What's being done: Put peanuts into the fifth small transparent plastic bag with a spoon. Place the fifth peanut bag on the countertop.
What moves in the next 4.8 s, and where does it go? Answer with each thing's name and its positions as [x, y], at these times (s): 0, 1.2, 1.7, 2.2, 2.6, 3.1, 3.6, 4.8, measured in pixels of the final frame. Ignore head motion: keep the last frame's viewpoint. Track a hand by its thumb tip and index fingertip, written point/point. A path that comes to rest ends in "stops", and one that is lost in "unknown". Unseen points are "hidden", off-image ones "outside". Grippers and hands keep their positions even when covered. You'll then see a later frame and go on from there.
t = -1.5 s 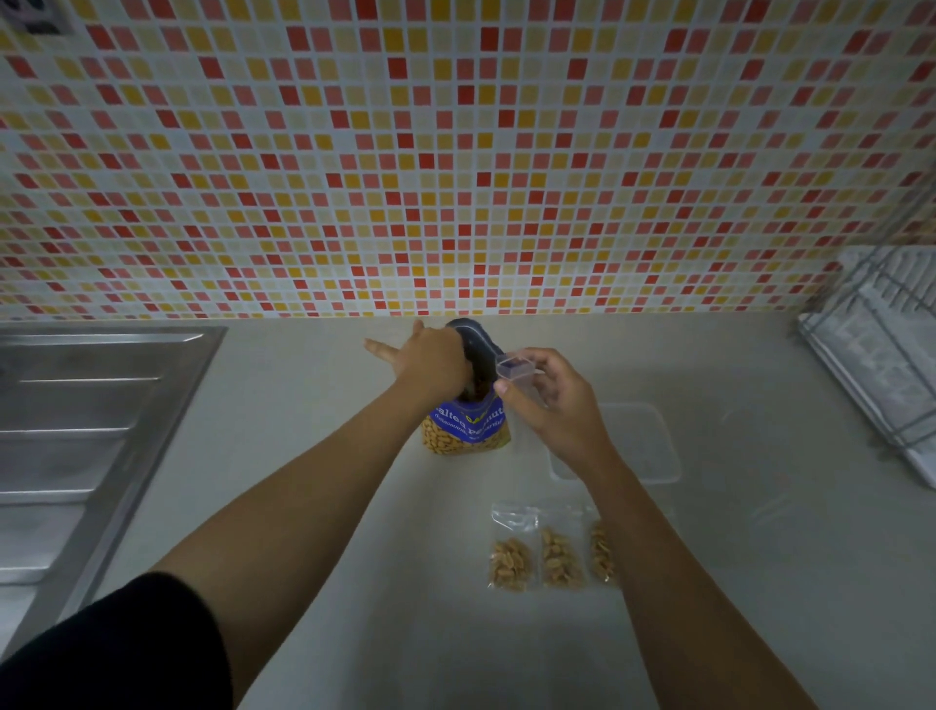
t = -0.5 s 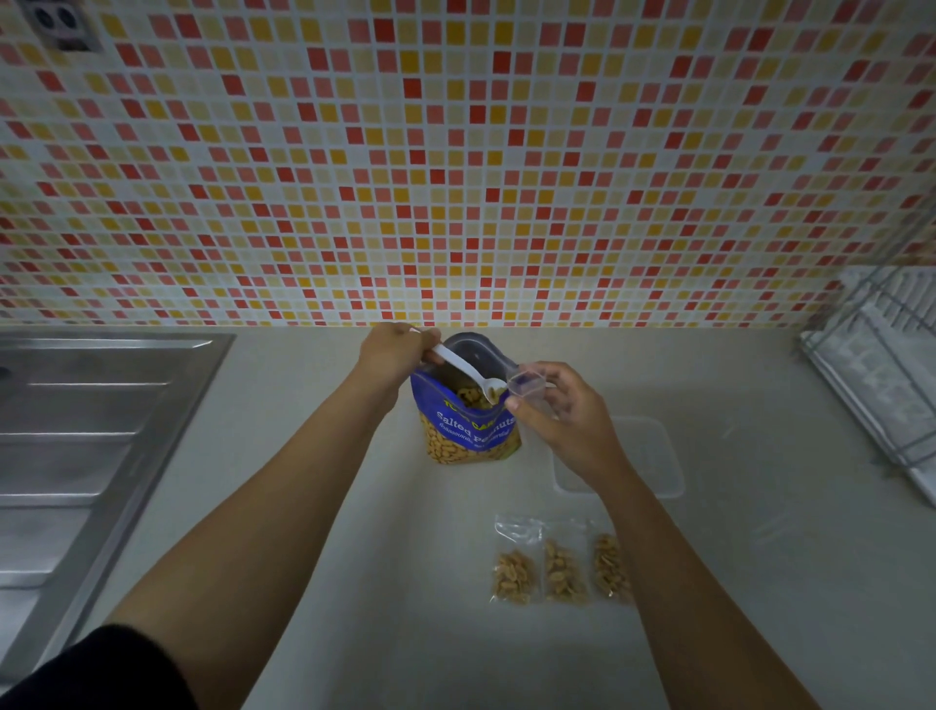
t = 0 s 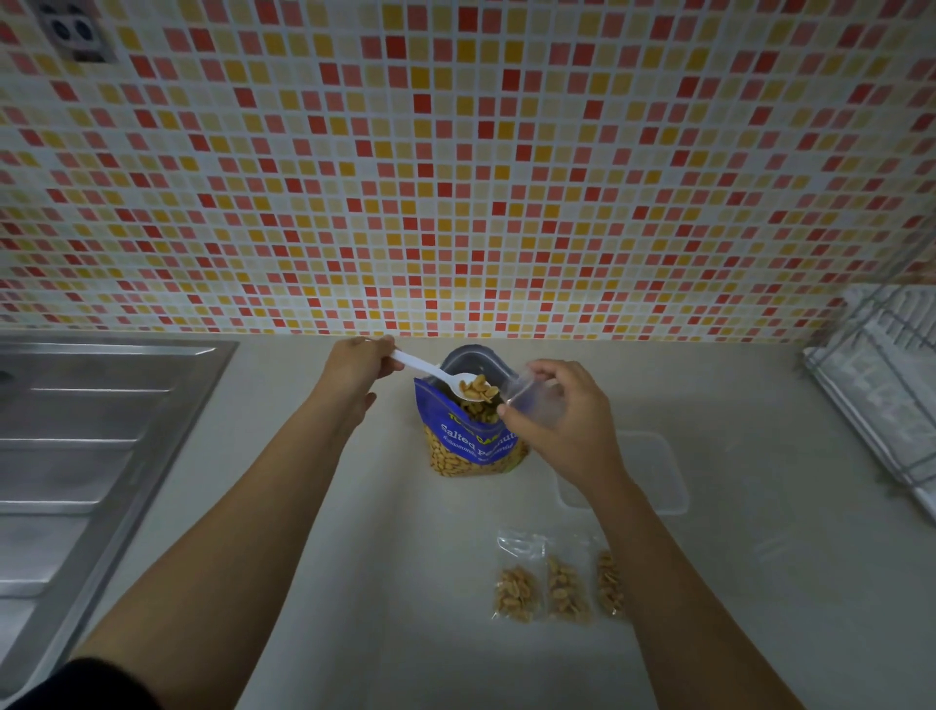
white plastic spoon: [436, 372] hidden [468, 385] [453, 380] [430, 370] [436, 324] [441, 287] [444, 376]
small clear bag of peanuts: [531, 400] [537, 404] [541, 409] [542, 419] [529, 406] [504, 393] [518, 409] [468, 418]
left hand: [385, 335]/[394, 343] [463, 377]/[446, 388] [449, 348]/[452, 370] [410, 340]/[418, 352] [388, 331]/[396, 339] [405, 273]/[413, 287] [434, 236]/[439, 253] [463, 435]/[467, 438]
right hand: [501, 409]/[524, 368] [509, 406]/[528, 379] [514, 410]/[530, 388] [513, 422]/[530, 398] [500, 414]/[522, 381] [472, 392]/[503, 361] [503, 378]/[535, 373] [474, 388]/[496, 391]

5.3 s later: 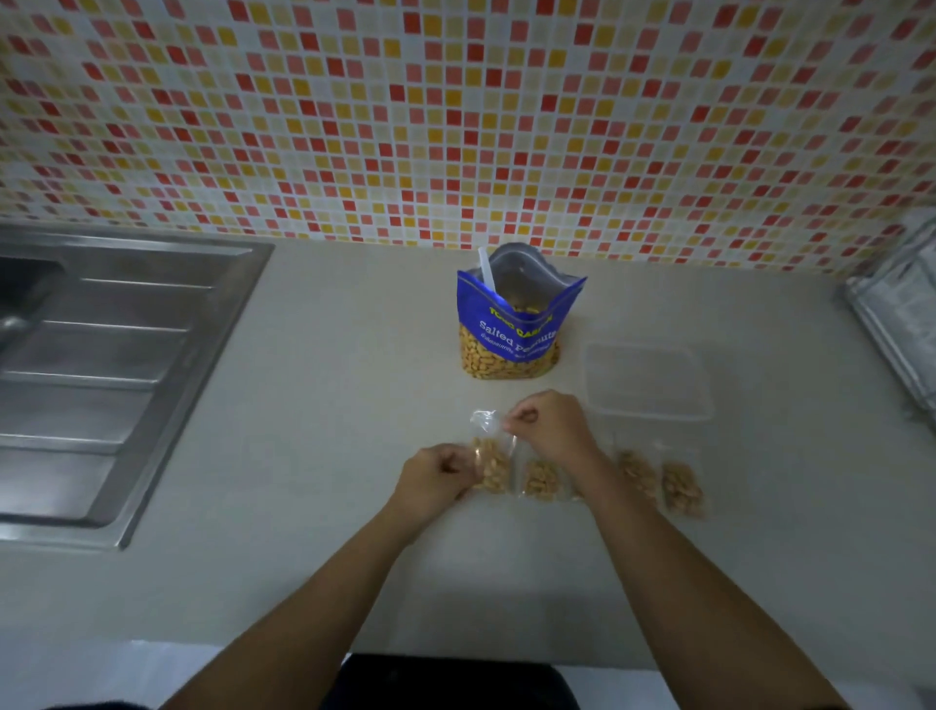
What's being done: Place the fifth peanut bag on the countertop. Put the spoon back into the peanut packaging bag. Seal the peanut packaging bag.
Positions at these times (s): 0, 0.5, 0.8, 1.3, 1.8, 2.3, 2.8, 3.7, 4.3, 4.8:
white plastic spoon: [487, 272] [487, 272] [487, 272] [485, 288] [408, 420] stops
left hand: [479, 474]/[481, 474] [474, 427]/[455, 422] [459, 238]/[444, 241] [438, 293]/[436, 285] [398, 461]/[404, 469] [430, 329]/[408, 299] [468, 287]/[477, 270] [561, 279]/[552, 275] [472, 287]/[447, 285] [491, 336]/[462, 310]
right hand: [501, 425]/[509, 421] [513, 402]/[521, 401] [595, 271]/[584, 253] [584, 294]/[568, 282] [585, 292]/[570, 279] [570, 310]/[567, 284] [572, 301]/[571, 290] [580, 297]/[577, 299] [580, 299]/[577, 298] [529, 346]/[571, 300]

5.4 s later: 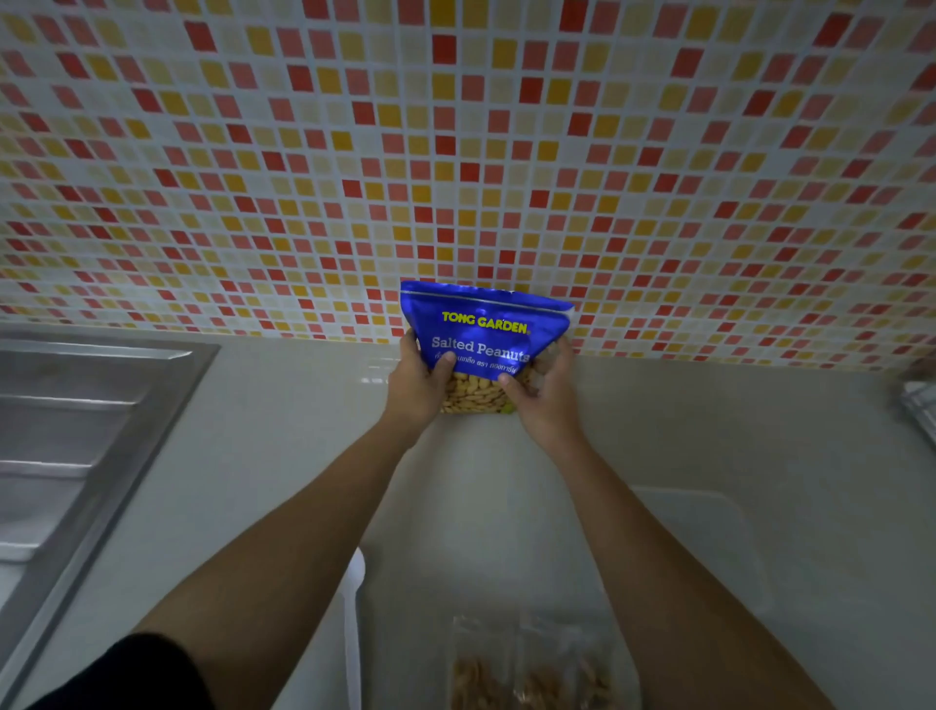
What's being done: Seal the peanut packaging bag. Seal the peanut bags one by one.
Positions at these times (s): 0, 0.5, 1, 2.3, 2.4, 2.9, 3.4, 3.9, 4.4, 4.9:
small clear bag of peanuts: [480, 669] [480, 669] [480, 669] outside outside outside outside outside outside outside
small clear bag of peanuts: [543, 670] [543, 670] [543, 670] [543, 670] [543, 670] [543, 670] [543, 670] [543, 670] [544, 699] [514, 697]
left hand: [452, 350]/[423, 330] [445, 359]/[397, 337] [450, 604]/[453, 569] [448, 673]/[443, 670] [446, 670]/[438, 662] [419, 680]/[404, 689] outside/[412, 686] outside/[387, 679] [535, 639]/[525, 598] [514, 631]/[498, 642]
right hand: [502, 384]/[546, 336] [505, 391]/[545, 345] [504, 613]/[499, 583] [464, 681]/[457, 687] [470, 683]/[462, 690] [474, 677]/[469, 694] [468, 655]/[463, 662] [473, 640]/[482, 632] [565, 676]/[584, 633] [529, 669]/[554, 627]

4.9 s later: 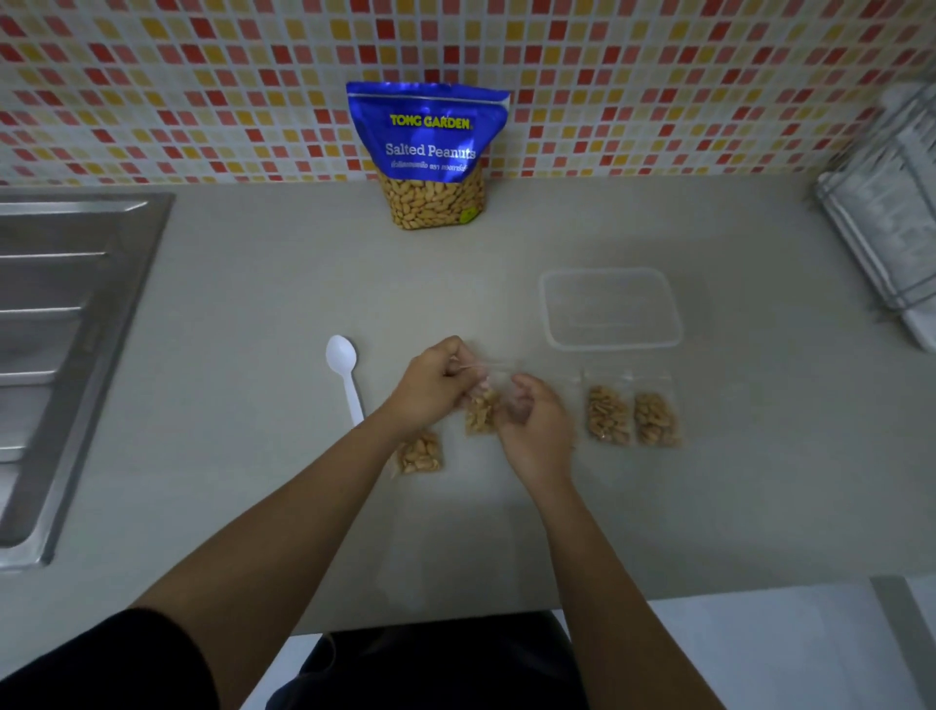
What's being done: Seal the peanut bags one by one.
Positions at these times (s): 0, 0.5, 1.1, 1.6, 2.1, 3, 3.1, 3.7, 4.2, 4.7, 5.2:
small clear bag of peanuts: [484, 401] [471, 399] [482, 394] [473, 378] [468, 414] [478, 426] [482, 428] [469, 455] stops
small clear bag of peanuts: [556, 418] [556, 418] [556, 418] [556, 418] [556, 418] [552, 408] [553, 408] [521, 403] [506, 419] [507, 410] [503, 419]
left hand: [482, 368]/[469, 373] [469, 359]/[471, 352] [477, 355]/[475, 364] [463, 349]/[462, 354] [440, 382]/[435, 394] [470, 405]/[457, 393] [481, 408]/[477, 399] [494, 371]/[490, 358] [494, 386]/[494, 382] [500, 375]/[501, 379] [495, 388]/[456, 404]
right hand: [497, 399]/[515, 374] [480, 383]/[479, 385] [487, 355]/[481, 349] [489, 352]/[487, 350] [485, 376]/[481, 374] [561, 411]/[585, 394] [557, 410]/[589, 392] [517, 409]/[528, 386] [514, 380]/[509, 377] [517, 376]/[513, 376] [522, 383]/[518, 383]

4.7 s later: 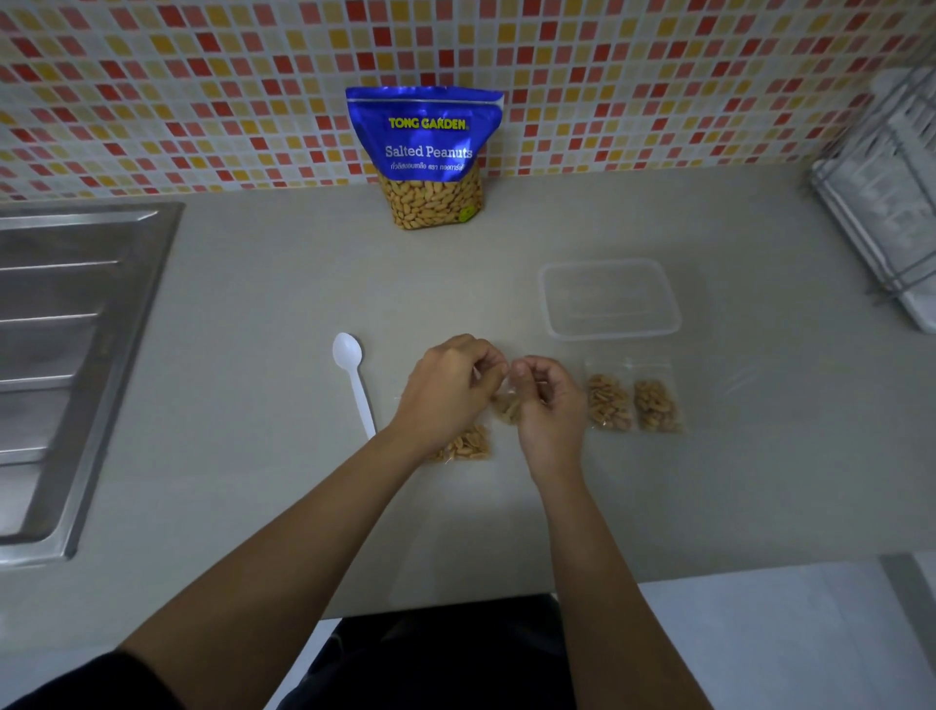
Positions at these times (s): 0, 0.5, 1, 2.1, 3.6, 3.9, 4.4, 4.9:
small clear bag of peanuts: [507, 395] [504, 405] [501, 405] [508, 431] stops
small clear bag of peanuts: [608, 397] [608, 397] [608, 397] [564, 398] [524, 410] [527, 405] [553, 397] [539, 401]
left hand: [501, 364]/[502, 368] [496, 377]/[459, 394] [491, 405]/[485, 401] [527, 373]/[517, 345] [519, 366]/[513, 369] [507, 370]/[498, 375] [519, 382]/[526, 388] [535, 390]/[521, 395]
right hand: [518, 365]/[513, 365] [522, 371]/[518, 371] [518, 374]/[514, 375] [553, 410]/[597, 356] [535, 372]/[532, 372] [549, 366]/[546, 364] [579, 357]/[576, 357] [662, 390]/[680, 375]

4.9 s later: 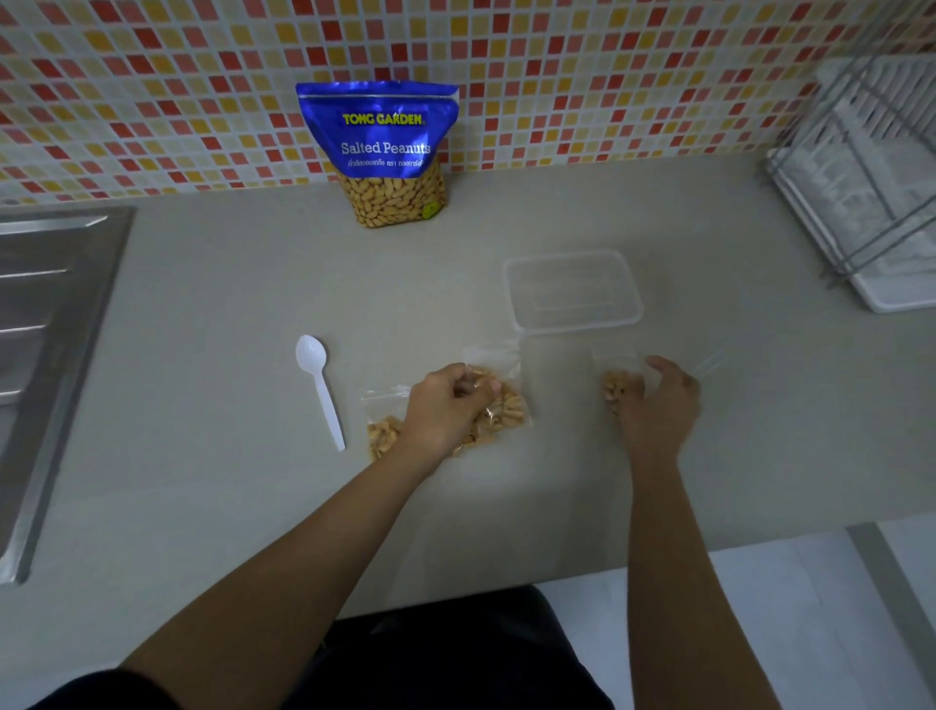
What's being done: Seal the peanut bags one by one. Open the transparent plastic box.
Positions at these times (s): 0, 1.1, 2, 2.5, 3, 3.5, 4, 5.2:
small clear bag of peanuts: [502, 395] [504, 414] stops
small clear bag of peanuts: [620, 385] [547, 371] [480, 368] [471, 364] [482, 363] [550, 403] [551, 403] [554, 382]
transparent plastic box: [572, 291] [572, 291] [572, 291] [572, 291] [572, 291] [572, 291] [572, 291] [432, 304]
left hand: [500, 385]/[486, 390] [503, 336]/[498, 325] [471, 342]/[469, 344] [461, 332]/[460, 335] [454, 343]/[452, 341] [534, 416]/[524, 393] [541, 410]/[532, 400] [379, 324]/[368, 308]
right hand: [626, 379]/[643, 364] [556, 370]/[559, 353] [490, 342]/[487, 337] [488, 330]/[481, 331] [504, 325]/[498, 329] [558, 375]/[557, 367] [562, 378]/[565, 374] [476, 313]/[503, 292]

